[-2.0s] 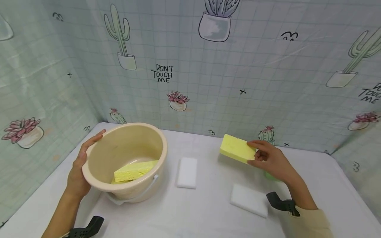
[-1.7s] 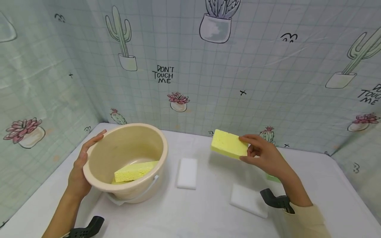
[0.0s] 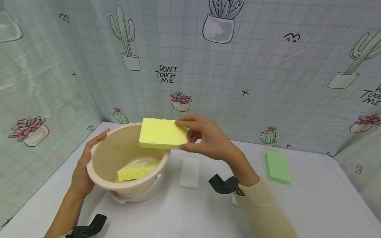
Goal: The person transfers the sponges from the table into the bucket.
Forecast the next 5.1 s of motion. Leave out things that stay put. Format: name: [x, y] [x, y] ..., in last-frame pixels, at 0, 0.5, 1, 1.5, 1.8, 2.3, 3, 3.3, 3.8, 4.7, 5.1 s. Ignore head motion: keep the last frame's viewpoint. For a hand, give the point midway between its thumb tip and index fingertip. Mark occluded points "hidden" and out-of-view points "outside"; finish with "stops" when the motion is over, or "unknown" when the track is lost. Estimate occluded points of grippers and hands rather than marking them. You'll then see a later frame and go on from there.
yellow sponge: [164, 134] [138, 141] [133, 146] [131, 149] [138, 152] stops
right hand: [177, 137] [152, 141] [144, 144] [142, 146] [139, 146] [143, 143] [185, 142] [201, 146] [222, 159] [267, 168] [281, 167]

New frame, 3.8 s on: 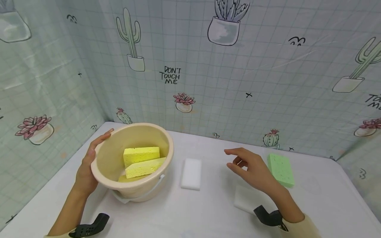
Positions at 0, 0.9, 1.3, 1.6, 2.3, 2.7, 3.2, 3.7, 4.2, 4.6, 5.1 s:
green sponge: [281, 170] [281, 170] [281, 169] [281, 169] [282, 169] [280, 167] [273, 157] [255, 147] [228, 139] [207, 133] [172, 130]
right hand: [225, 160] [270, 170] [284, 170] [283, 173] [285, 175] [286, 174] [280, 163] [263, 153] [237, 146] [218, 140] [186, 135]

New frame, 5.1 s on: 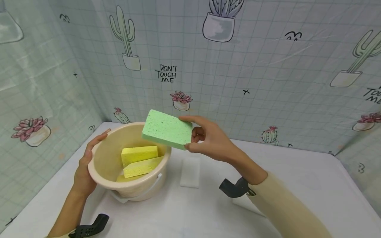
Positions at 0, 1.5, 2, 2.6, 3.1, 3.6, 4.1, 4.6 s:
green sponge: [167, 130] [129, 147] [128, 147] [134, 153] stops
right hand: [182, 134] [140, 142] [139, 142] [142, 146] [146, 143] [174, 144] [191, 155] [197, 166]

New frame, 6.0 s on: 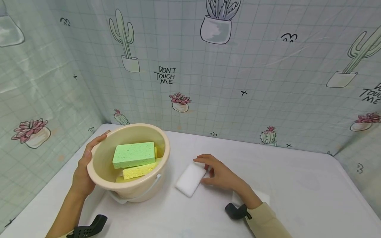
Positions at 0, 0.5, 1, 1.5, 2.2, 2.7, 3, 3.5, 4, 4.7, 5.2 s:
white sponge: [191, 179] [188, 181] [190, 175] [194, 159] [162, 152] [139, 155] [133, 160] [131, 168] stops
right hand: [197, 172] [196, 177] [199, 174] [205, 161] [176, 152] [155, 154] [148, 156] [142, 162] [139, 164] [147, 166] [146, 158]

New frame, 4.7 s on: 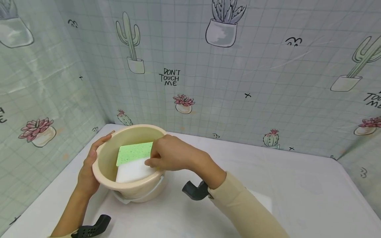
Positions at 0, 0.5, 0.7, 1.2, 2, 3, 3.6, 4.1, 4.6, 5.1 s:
white sponge: [263, 201] [263, 201] [263, 201] [263, 201] [263, 201] [263, 201] [254, 202] [256, 201] [256, 202] [258, 195]
right hand: [152, 167] [151, 158] [161, 154] [193, 157] [235, 161] [263, 200] [264, 206] [264, 205] [262, 205] [266, 198]

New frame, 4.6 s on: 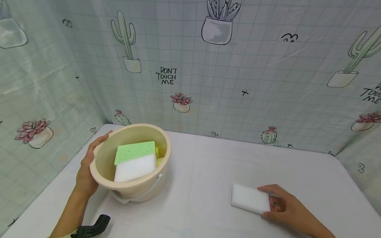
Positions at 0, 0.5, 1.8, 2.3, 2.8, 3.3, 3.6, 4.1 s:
white sponge: [251, 199] [252, 193] [228, 170] [212, 162] [193, 149] [167, 134] [154, 130] [137, 136]
right hand: [260, 202] [264, 196] [241, 168] [226, 161] [204, 149] [179, 134] [166, 130] [150, 135]

